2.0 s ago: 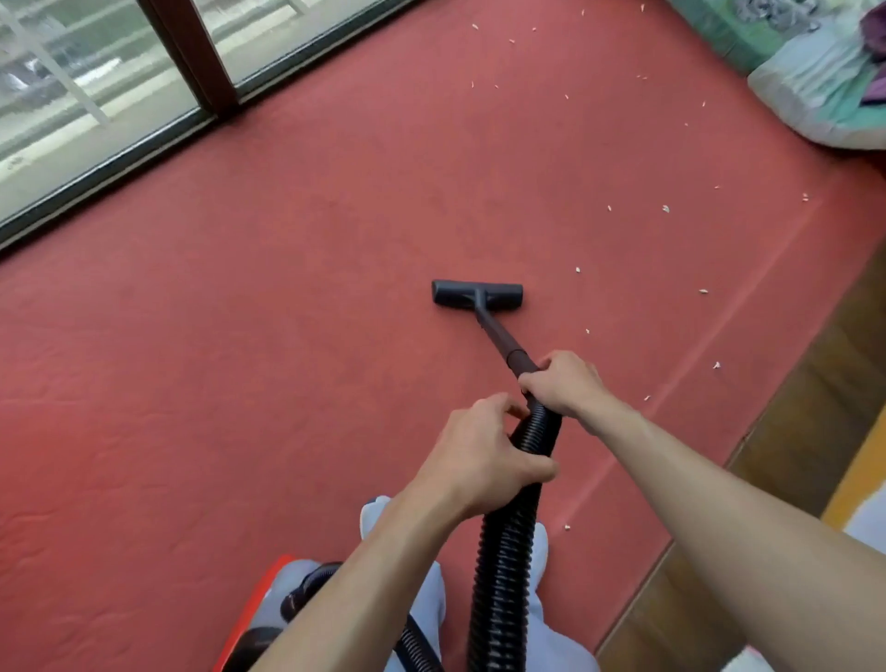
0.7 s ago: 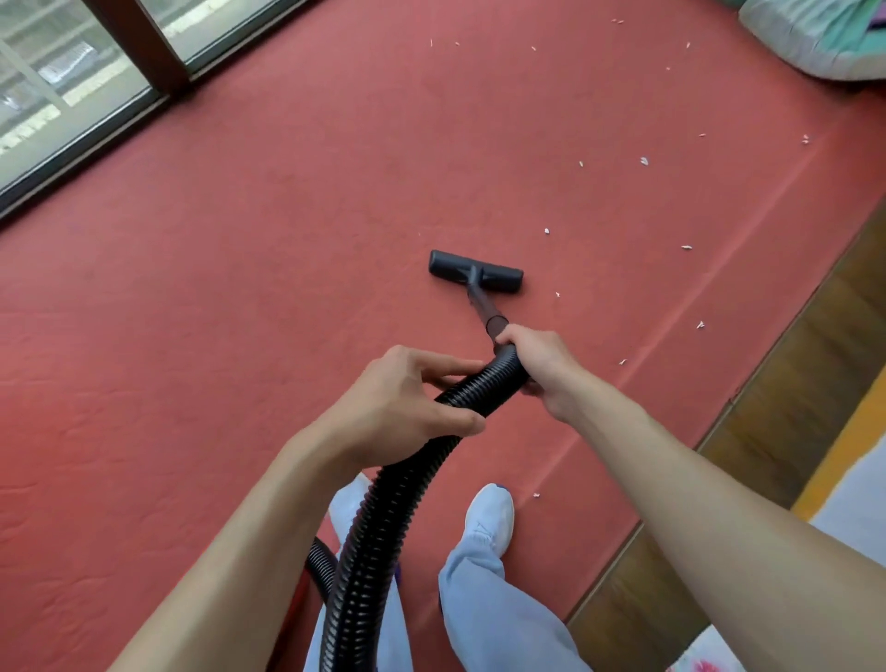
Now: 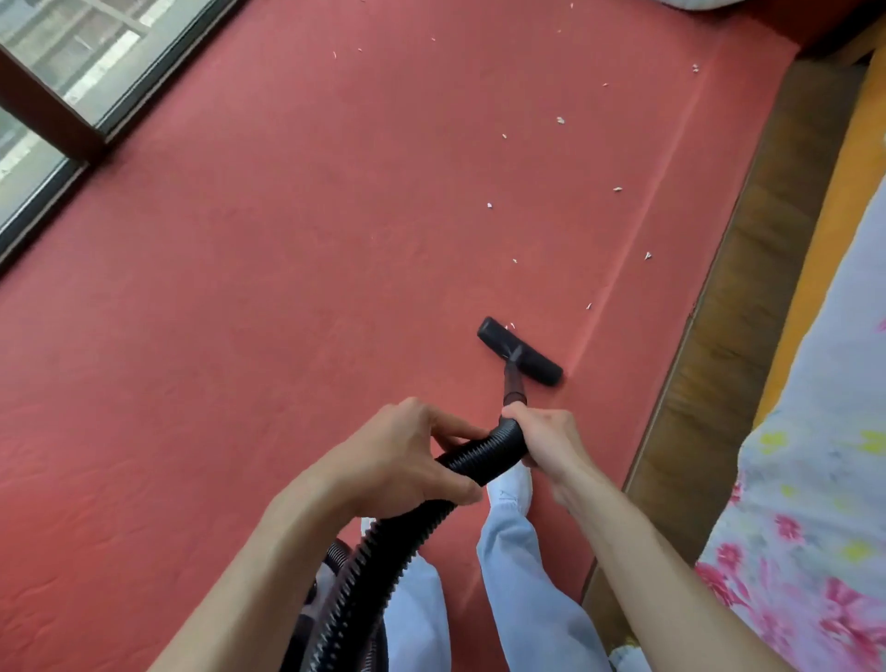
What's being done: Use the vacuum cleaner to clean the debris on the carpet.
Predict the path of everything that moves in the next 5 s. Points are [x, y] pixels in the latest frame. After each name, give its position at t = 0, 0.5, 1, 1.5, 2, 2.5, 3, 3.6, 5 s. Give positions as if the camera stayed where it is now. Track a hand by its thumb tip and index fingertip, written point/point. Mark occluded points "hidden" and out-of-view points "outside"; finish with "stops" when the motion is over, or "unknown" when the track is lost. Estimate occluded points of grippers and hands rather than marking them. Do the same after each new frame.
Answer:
red canister vacuum cleaner with black hose and floor nozzle: [509, 432] [534, 429] [526, 403] [556, 387] [629, 381] [666, 336] [560, 319] [639, 248] [525, 170]
left hand: [478, 490]/[505, 435] [508, 494]/[532, 444] [520, 457]/[527, 416] [548, 435]/[554, 394] [620, 428]/[624, 381] [655, 383]/[663, 336] [565, 361]/[555, 327] [641, 294]/[641, 248] [529, 182]/[518, 157]
right hand: [500, 416]/[507, 429] [527, 405]/[528, 418] [514, 378]/[517, 383] [544, 369]/[541, 379] [618, 359]/[613, 374] [652, 318]/[652, 326] [544, 299]/[538, 312] [611, 241]/[613, 244] [515, 157]/[514, 184]

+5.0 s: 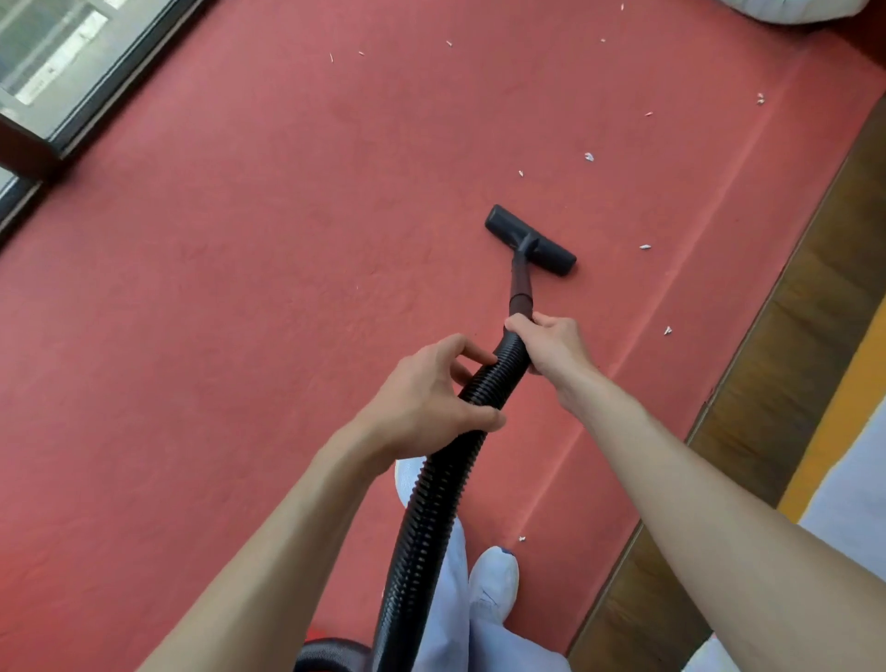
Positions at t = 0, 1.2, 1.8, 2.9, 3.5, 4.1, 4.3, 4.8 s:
red canister vacuum cleaner with black hose and floor nozzle: [512, 349] [761, 390] [768, 393] [732, 280] [593, 271] [541, 207] [569, 190] [625, 162]
left hand: [505, 416]/[498, 361] [739, 431]/[765, 398] [754, 449]/[777, 407] [715, 353]/[722, 301] [601, 332]/[590, 288] [523, 269]/[520, 225] [534, 255]/[545, 199] [608, 219]/[615, 175]
right hand: [504, 316]/[506, 321] [753, 374]/[740, 381] [748, 376]/[736, 387] [708, 265]/[717, 276] [570, 238]/[572, 237] [532, 192]/[532, 201] [563, 183]/[559, 194] [616, 159]/[613, 179]

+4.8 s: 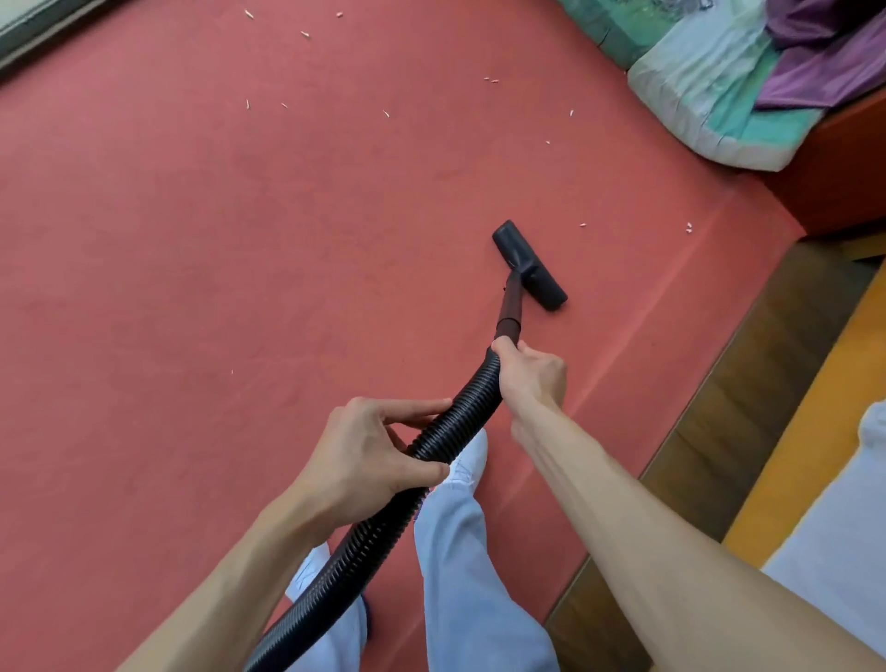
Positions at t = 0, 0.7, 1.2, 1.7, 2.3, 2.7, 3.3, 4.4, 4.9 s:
red canister vacuum cleaner with black hose and floor nozzle: [490, 369] [631, 231] [568, 206] [397, 152] [274, 40] [231, 41] [229, 43] [155, 70] outside
left hand: [438, 471]/[460, 407] [628, 283]/[631, 236] [552, 273]/[569, 209] [421, 179]/[384, 124] [266, 95]/[241, 34] [229, 105]/[194, 30] [226, 98]/[191, 25] [152, 88]/[109, 47] [115, 17]/outside
right hand: [493, 343]/[489, 362] [619, 210]/[621, 226] [545, 185]/[553, 202] [384, 120]/[405, 136] [285, 36]/[285, 49] [229, 36]/[263, 72] [225, 39]/[252, 65] [131, 50]/[172, 55] outside/[223, 21]

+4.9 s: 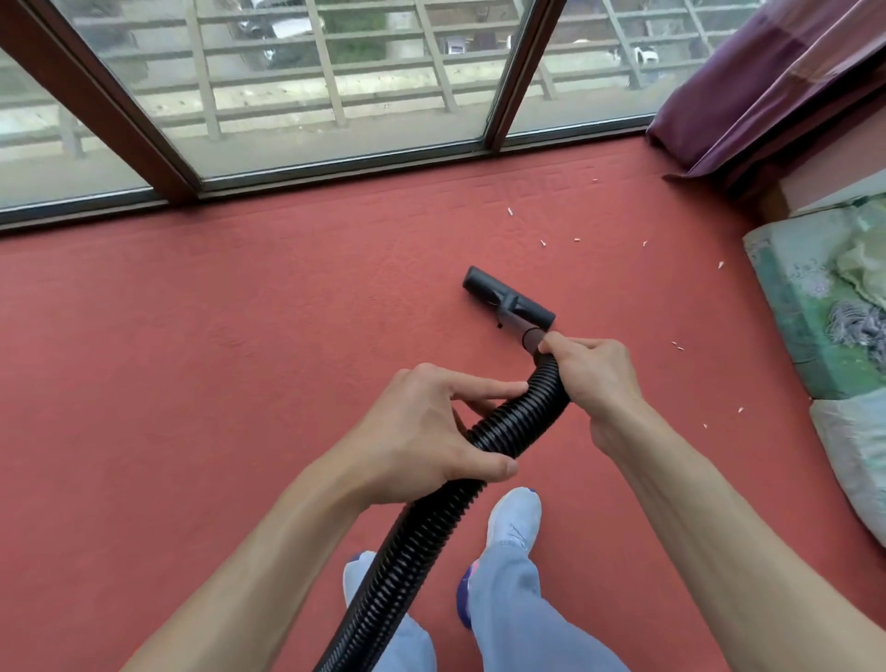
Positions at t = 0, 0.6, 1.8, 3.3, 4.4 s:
red canister vacuum cleaner with black hose and floor nozzle: [548, 377] [609, 283] [593, 231] [716, 130] [759, 187]
left hand: [511, 467]/[532, 386] [613, 333]/[612, 282] [593, 287]/[593, 235] [695, 147]/[713, 114] [732, 197]/[750, 170]
right hand: [543, 342]/[540, 365] [598, 256]/[593, 265] [574, 218]/[576, 224] [700, 131]/[688, 147] [753, 190]/[743, 199]

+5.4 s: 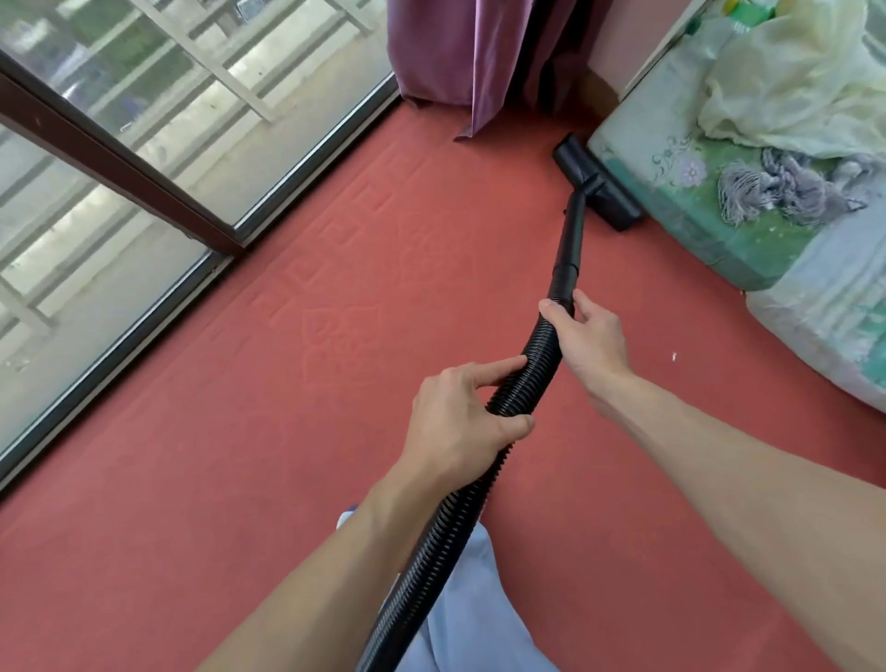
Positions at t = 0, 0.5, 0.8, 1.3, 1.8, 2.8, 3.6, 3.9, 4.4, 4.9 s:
red canister vacuum cleaner with black hose and floor nozzle: [547, 338] [599, 511] outside outside outside outside outside outside outside outside
left hand: [533, 419]/[532, 355] [597, 638]/[613, 556] outside outside outside outside outside outside outside outside
right hand: [551, 296]/[560, 294] [594, 445]/[596, 423] [645, 636]/[644, 639] [674, 662]/[673, 661] outside [829, 636]/[824, 646] outside outside outside outside

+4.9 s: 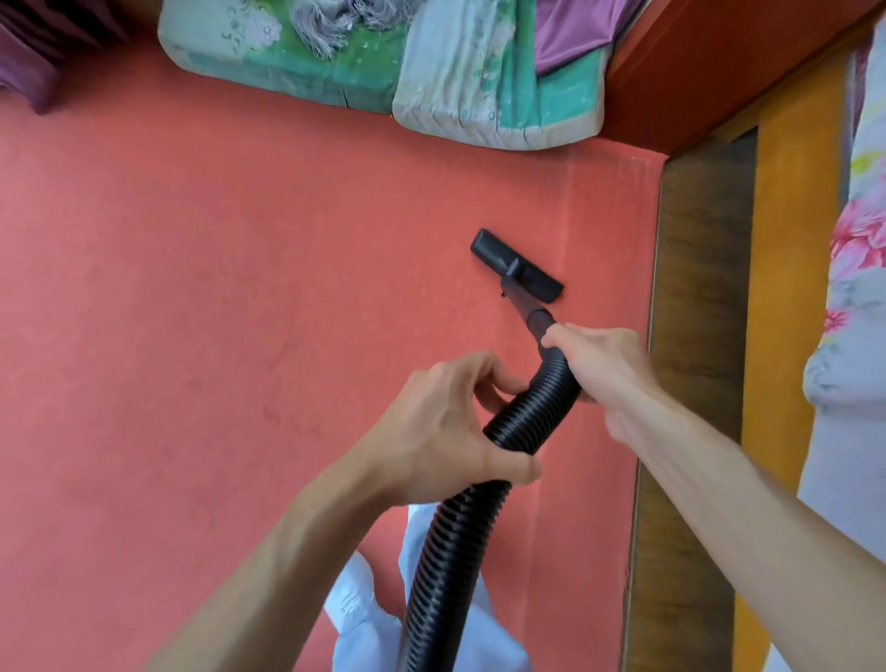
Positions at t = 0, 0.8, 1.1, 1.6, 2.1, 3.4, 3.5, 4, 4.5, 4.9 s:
red canister vacuum cleaner with black hose and floor nozzle: [556, 374] [491, 418] outside hidden hidden hidden hidden outside outside outside
left hand: [534, 468]/[522, 407] [467, 519]/[466, 446] outside unknown
right hand: [545, 341]/[546, 355] [484, 373]/[493, 377] [419, 564]/[451, 540] outside unknown

